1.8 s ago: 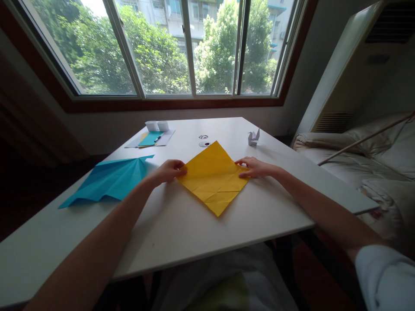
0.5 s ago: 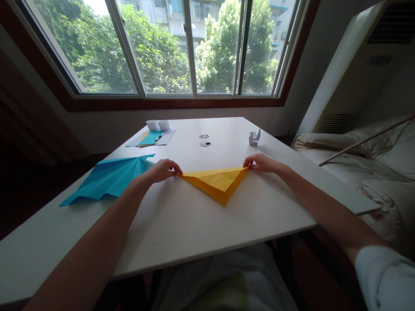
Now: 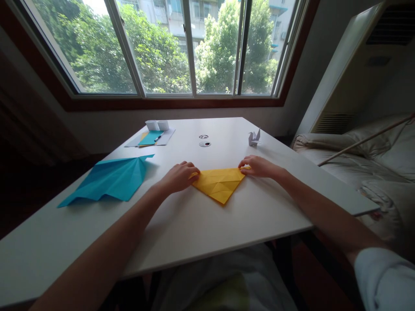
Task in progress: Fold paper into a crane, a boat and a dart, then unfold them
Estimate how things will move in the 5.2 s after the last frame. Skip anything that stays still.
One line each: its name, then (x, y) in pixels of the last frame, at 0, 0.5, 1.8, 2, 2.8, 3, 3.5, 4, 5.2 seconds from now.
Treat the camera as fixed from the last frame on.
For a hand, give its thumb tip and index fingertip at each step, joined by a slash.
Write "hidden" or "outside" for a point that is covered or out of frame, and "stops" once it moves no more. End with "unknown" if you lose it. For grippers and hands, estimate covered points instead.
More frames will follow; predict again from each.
yellow origami paper: (219, 183) (219, 185) (216, 171) (213, 166) (215, 172) (214, 171) (215, 171) (218, 169) (213, 184)
left hand: (198, 176)/(200, 175) (208, 186)/(208, 176) (194, 169)/(194, 168) (192, 166)/(193, 163) (189, 183)/(194, 174) (190, 181)/(194, 173) (191, 186)/(194, 176) (190, 177)/(189, 169) (200, 175)/(198, 167)
right hand: (243, 171)/(239, 170) (230, 197)/(220, 178) (231, 189)/(222, 176) (232, 180)/(223, 171) (238, 172)/(235, 174) (239, 172)/(234, 173) (239, 173)/(235, 175) (237, 177)/(237, 179) (225, 204)/(213, 199)

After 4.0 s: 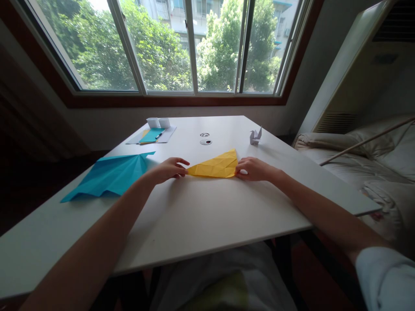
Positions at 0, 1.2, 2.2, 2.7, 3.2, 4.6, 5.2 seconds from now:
yellow origami paper: (219, 167) (214, 181) (213, 184) (211, 185) (211, 186) (206, 183) (206, 183)
left hand: (190, 174)/(190, 166) (201, 173)/(198, 164) (196, 176)/(197, 165) (193, 176)/(195, 165) unknown
right hand: (238, 175)/(238, 177) (225, 202)/(213, 197) (206, 171)/(206, 161) (218, 179)/(209, 159) (244, 190)/(232, 168) (235, 189)/(229, 185) (234, 180)/(233, 181)

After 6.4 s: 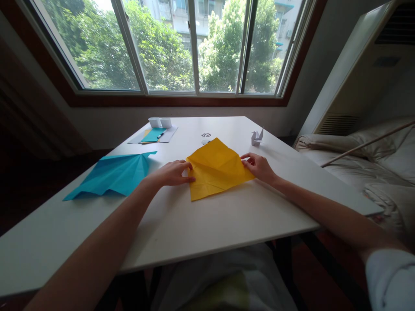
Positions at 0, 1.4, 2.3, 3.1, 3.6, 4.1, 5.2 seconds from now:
yellow origami paper: (217, 170) (217, 180) (217, 176) (218, 171) (220, 180) (223, 185) (227, 187)
left hand: (196, 179)/(193, 171) (194, 178)/(190, 167) (190, 173)/(190, 167) (188, 171)/(188, 169) (186, 174)/(190, 176) unknown
right hand: (243, 162)/(241, 160) (234, 188)/(228, 188) (244, 170)/(241, 161) (249, 166)/(247, 167) (252, 168)/(246, 171) (241, 174)/(237, 171) (244, 180)/(244, 175)

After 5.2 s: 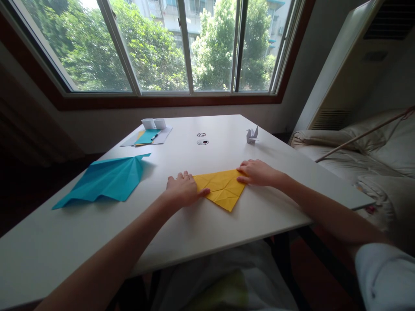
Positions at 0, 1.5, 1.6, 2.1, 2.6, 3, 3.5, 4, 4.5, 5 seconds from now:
yellow origami paper: (221, 187) (207, 188) (207, 188) (207, 188) (209, 185) (210, 174) (212, 176) (210, 176) (211, 173) (213, 170)
left hand: (209, 187)/(192, 176) (190, 185)/(183, 165) unknown
right hand: (238, 179)/(238, 174) (240, 198)/(230, 184) (240, 198)/(230, 184) (235, 194)/(227, 189) (234, 176)/(229, 178) (238, 165)/(231, 165) (238, 174)/(236, 173) (236, 171)/(234, 169) (236, 166)/(234, 161) (240, 163)/(233, 159)

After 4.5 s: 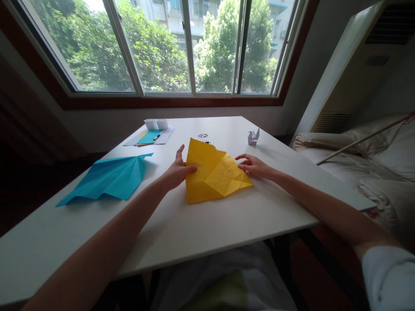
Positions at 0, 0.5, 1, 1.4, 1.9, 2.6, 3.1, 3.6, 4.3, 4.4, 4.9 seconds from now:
left hand: (200, 168)/(183, 147) (197, 164)/(182, 148) (203, 168)/(202, 163) (204, 172)/(204, 166) (204, 171)/(204, 158) (202, 166)/(201, 160) (202, 165)/(201, 160) (201, 163)/(200, 159) (197, 161)/(195, 157) stops
right hand: (239, 167)/(236, 161) (242, 164)/(236, 159) (240, 160)/(236, 159) (243, 160)/(238, 158) (240, 165)/(234, 159) (240, 164)/(236, 159) (241, 164)/(237, 159) (241, 162)/(238, 157) (243, 156)/(241, 152) (244, 154)/(243, 151) (224, 149)/(222, 151)

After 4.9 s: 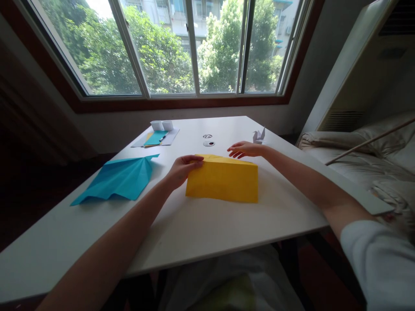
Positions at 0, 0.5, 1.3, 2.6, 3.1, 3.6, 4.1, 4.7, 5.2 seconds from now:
yellow origami paper: (222, 178) (225, 180) (224, 165) (219, 171) (220, 177) (222, 182) stops
left hand: (204, 163)/(203, 160) (206, 166)/(206, 153) (205, 162)/(202, 153) (203, 160)/(201, 158) (203, 166)/(203, 165) (211, 172)/(211, 171) (214, 173)/(212, 173) (213, 171)/(211, 173) (213, 169)/(211, 171)
right hand: (231, 150)/(228, 153) (234, 157)/(225, 150) (245, 153)/(244, 151) (240, 156)/(239, 154) (239, 164)/(237, 163) (239, 166)/(236, 167) stops

